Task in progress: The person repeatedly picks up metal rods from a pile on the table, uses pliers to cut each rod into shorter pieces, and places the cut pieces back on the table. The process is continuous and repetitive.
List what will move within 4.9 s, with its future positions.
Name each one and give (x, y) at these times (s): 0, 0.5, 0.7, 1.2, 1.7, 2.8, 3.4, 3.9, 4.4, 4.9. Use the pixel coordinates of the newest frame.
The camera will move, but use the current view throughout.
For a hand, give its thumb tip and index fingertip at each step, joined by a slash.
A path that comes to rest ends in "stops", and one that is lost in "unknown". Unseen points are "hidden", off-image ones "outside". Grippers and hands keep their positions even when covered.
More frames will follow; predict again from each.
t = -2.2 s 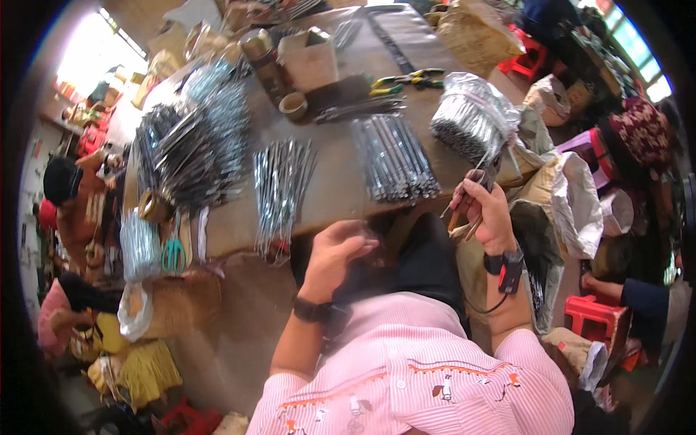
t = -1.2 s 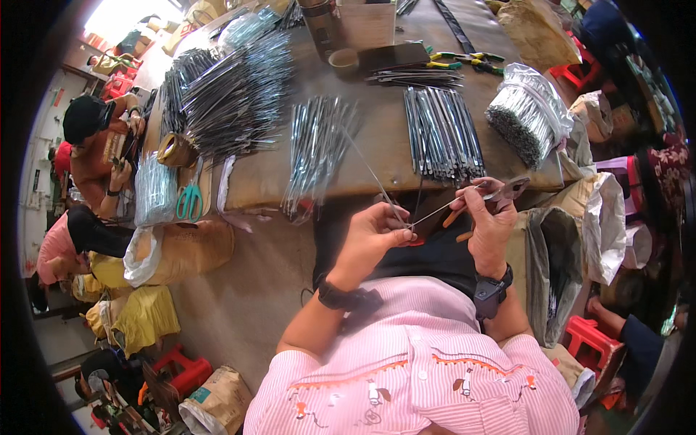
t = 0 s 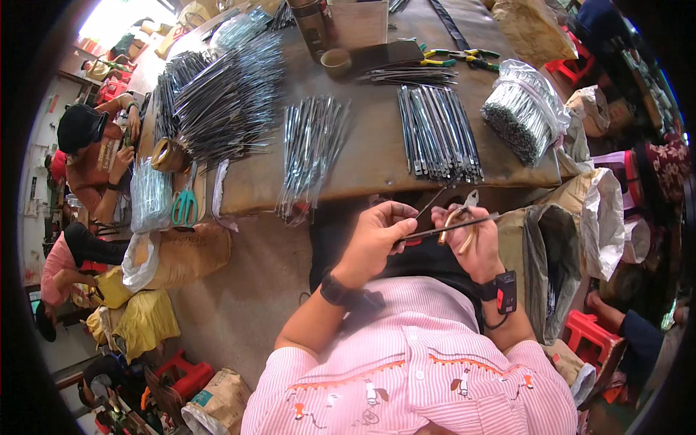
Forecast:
orange-handled pliers: (465, 217) (468, 213) (476, 205) (477, 208) (480, 215) (483, 219) (438, 224) (437, 224) (434, 228) (429, 216)
flat metal strip: (446, 228) (462, 253) (463, 254) (467, 265) (466, 283) (463, 298) (442, 290) (445, 279) (446, 270) (419, 185)
thin metal rod: (431, 203) (445, 202) (448, 201) (450, 201) (456, 202) (461, 203) (443, 198) (441, 193) (435, 194) (420, 182)
left hand: (415, 221)/(415, 216) (418, 225)/(420, 219) (421, 225)/(422, 219) (423, 226)/(424, 221) (425, 230)/(427, 225) (430, 233)/(430, 226) (408, 230)/(417, 215) (405, 226)/(412, 216) (405, 225)/(410, 214) (384, 218)/(384, 205)
right hand: (470, 205)/(453, 205) (442, 232)/(443, 215) (439, 212)/(441, 204) (439, 212)/(438, 206) (441, 216)/(441, 206) (447, 215)/(446, 207) (437, 250)/(430, 217) (441, 242)/(434, 222) (439, 243)/(436, 233) (432, 237)/(428, 224)

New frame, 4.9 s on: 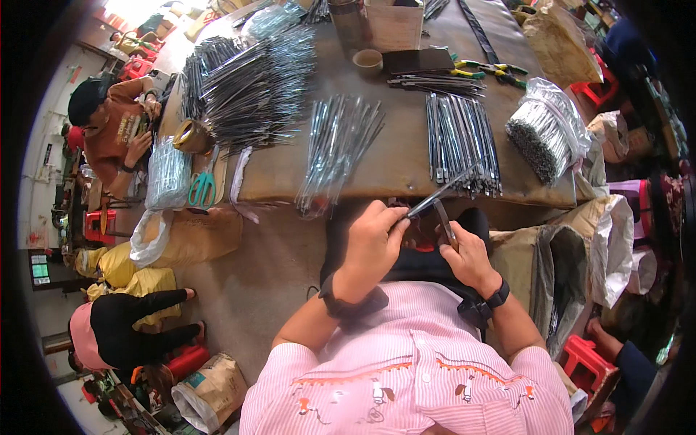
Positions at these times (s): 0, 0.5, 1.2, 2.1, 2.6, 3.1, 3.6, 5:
orange-handled pliers: (446, 224) (466, 227) (483, 230) (572, 175) (566, 199) (574, 211) (565, 196) (508, 202)
flat metal strip: (440, 192) (319, 138) hidden hidden hidden hidden hidden hidden
thin metal rod: (440, 189) (319, 138) hidden hidden hidden hidden hidden hidden
flat metal strip: hidden hidden (413, 138) (413, 155) (402, 163) (397, 172) (413, 165) (410, 202)
thin metal rod: hidden hidden hidden hidden hidden (578, 187) (573, 180) (461, 211)
left hand: (403, 221)/(404, 208) (327, 153)/(315, 146) (407, 163)/(403, 153) (400, 196)/(407, 186) (390, 204)/(396, 194) (387, 213)/(393, 204) (402, 217)/(405, 205) (424, 236)/(422, 222)
right hand: (446, 245)/(443, 232) (459, 252)/(452, 236) (474, 256)/(468, 246) (553, 173)/(557, 175) (556, 186)/(558, 187) (559, 196)/(564, 201) (575, 173)/(567, 168) (486, 197)/(489, 190)

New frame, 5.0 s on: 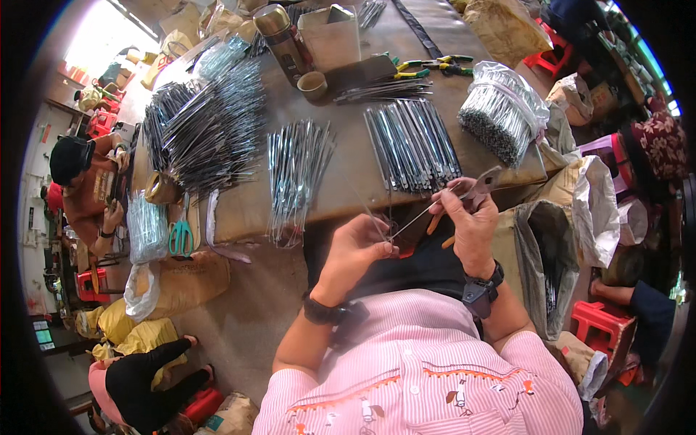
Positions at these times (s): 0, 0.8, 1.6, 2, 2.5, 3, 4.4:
orange-handled pliers: (470, 194) (452, 211) (455, 227) (434, 233) (432, 234) (429, 220) (530, 181)
flat metal strip: (372, 215) (400, 215) (436, 249) (447, 262) (451, 258) (411, 201) hidden
thin metal rod: (424, 213) (426, 228) (422, 207) (431, 208) (428, 209) (412, 199) hidden
left hand: (392, 245)/(388, 232) (408, 260)/(413, 247) (401, 236)/(404, 228) (401, 238)/(411, 224) (401, 237)/(409, 225) (386, 226)/(385, 210) (367, 175)/(367, 171)
right hand: (446, 194)/(448, 186) (430, 217)/(428, 211) (462, 216)/(447, 217) (434, 265)/(422, 232) (442, 249)/(436, 237) (434, 242)/(430, 230) (521, 175)/(517, 177)

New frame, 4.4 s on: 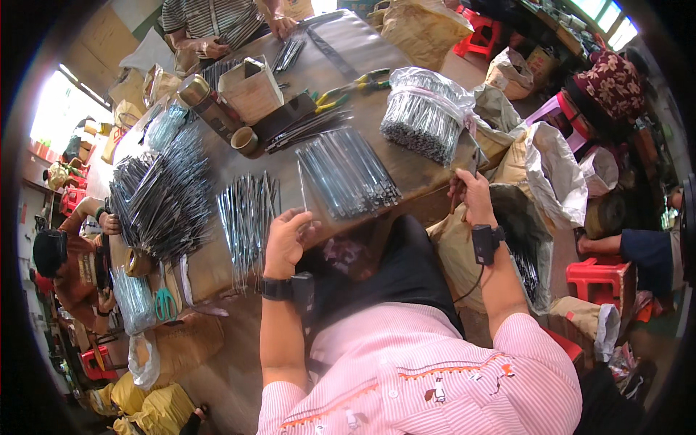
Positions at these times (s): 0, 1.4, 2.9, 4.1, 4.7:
orange-handled pliers: (470, 172) (454, 170) (383, 213) (381, 238) (382, 243)
flat metal strip: (302, 190) (319, 225) (340, 238) (399, 254) (395, 248)
thin metal rod: hidden (454, 159) (360, 240) (371, 212) (364, 219)
left hand: (308, 213)/(307, 209) (318, 245)/(318, 232) (357, 272)/(359, 255) (347, 249)/(350, 237) (348, 248)/(350, 238)
right hand: (459, 169)/(456, 172) (456, 148)/(453, 152) (364, 222)/(362, 219) (393, 273)/(370, 246) (394, 257)/(386, 248)

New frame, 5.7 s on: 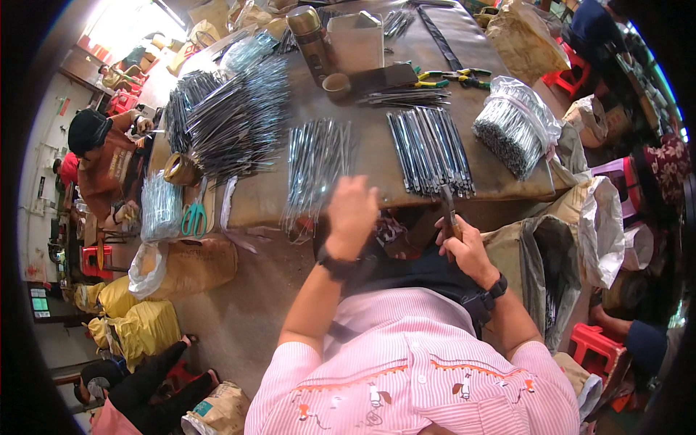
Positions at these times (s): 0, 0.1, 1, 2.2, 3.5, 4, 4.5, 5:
orange-handled pliers: (449, 211) (440, 213) (545, 185) (539, 176) (468, 212) (481, 203) (466, 206) (465, 211)
flat metal strip: hidden hidden (386, 150) (387, 167) (398, 193) (408, 211) (420, 202) (435, 223)
thin metal rod: hidden hidden hidden (536, 161) (459, 203) (436, 218) (436, 220) (442, 217)
left hand: (371, 190)/(363, 183) (395, 185)/(385, 180) (385, 180)/(384, 174) (383, 213)/(380, 203) (416, 229)/(412, 221) (418, 244)/(419, 229) (426, 246)/(430, 229) (425, 228)/(422, 228)
right hand: (449, 240)/(439, 228) (442, 243)/(432, 229) (531, 184)/(532, 177) (545, 153)/(539, 152) (439, 215)/(440, 215) (460, 200)/(461, 192) (446, 207)/(444, 203) (445, 214)/(440, 210)

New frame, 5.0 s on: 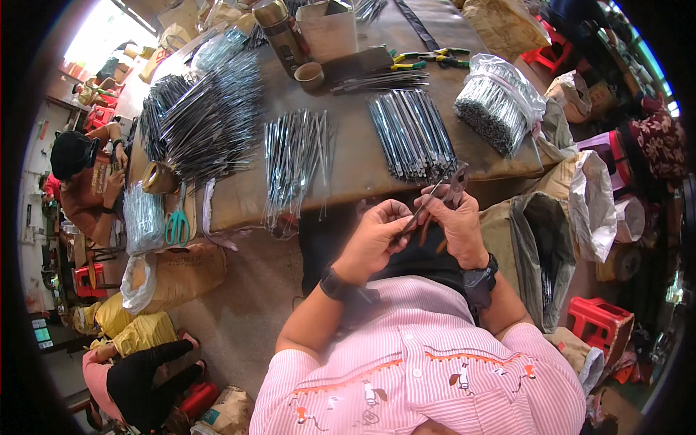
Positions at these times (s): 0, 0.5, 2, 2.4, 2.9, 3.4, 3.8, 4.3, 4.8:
orange-handled pliers: (452, 194) (471, 199) (459, 193) (457, 210) (435, 217) (433, 217) (420, 210) (415, 208) (415, 194)
flat metal strip: (422, 209) (452, 219) (418, 224) (454, 223) (457, 229) (453, 211) (405, 186) (395, 188) (381, 184)
thin metal rod: (428, 201) (441, 199) (429, 208) (425, 192) (438, 183) (427, 187) (404, 183) (397, 183) (384, 182)
left hand: (412, 214)/(408, 214) (416, 224)/(412, 220) (412, 229)/(420, 219) (406, 217)/(412, 210) (404, 215)/(411, 206) (408, 221)/(408, 209) (378, 221)/(378, 204) (372, 223)/(367, 211) (366, 204)/(361, 202)
right hand: (432, 198)/(425, 195) (458, 190)/(449, 187) (452, 182)/(442, 187) (460, 224)/(438, 216) (446, 234)/(433, 212) (446, 235)/(441, 225) (427, 230)/(423, 220) (419, 227)/(418, 221) (416, 219)/(410, 210)

